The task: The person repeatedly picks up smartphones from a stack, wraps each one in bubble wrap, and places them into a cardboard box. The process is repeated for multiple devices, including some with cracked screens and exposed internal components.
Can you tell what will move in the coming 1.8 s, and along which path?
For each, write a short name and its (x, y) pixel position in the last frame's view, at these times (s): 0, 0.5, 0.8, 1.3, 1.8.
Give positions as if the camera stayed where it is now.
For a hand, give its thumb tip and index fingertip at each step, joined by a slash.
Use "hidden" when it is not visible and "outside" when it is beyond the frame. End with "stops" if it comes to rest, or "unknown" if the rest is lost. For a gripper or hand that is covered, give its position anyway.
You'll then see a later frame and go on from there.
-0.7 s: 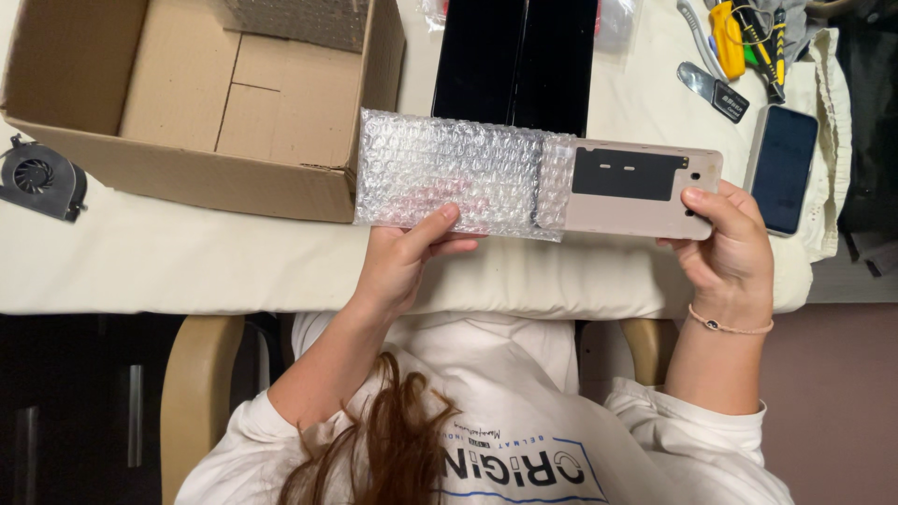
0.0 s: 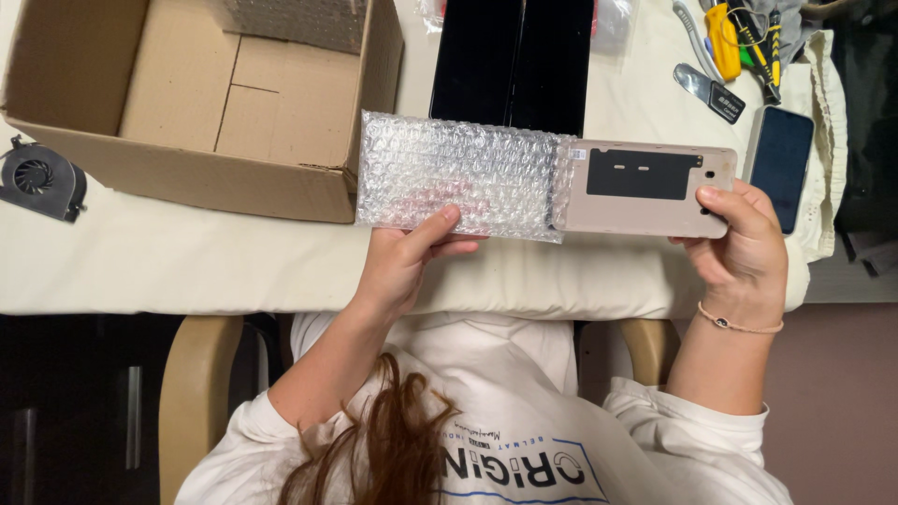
clear bubble wrap pouch: (463, 177) (464, 175) (456, 180) (412, 171) (402, 165)
smartphone with rose-gold back cover: (645, 189) (668, 177) (669, 172) (577, 215) (498, 230)
left hand: (456, 213)/(439, 238) (458, 214)/(436, 239) (453, 217)/(435, 242) (407, 222)/(403, 208) (402, 209)/(398, 200)
right hand: (699, 194)/(690, 198) (725, 188)/(713, 180) (726, 187)/(716, 174) (625, 214)/(622, 216) (538, 222)/(534, 225)

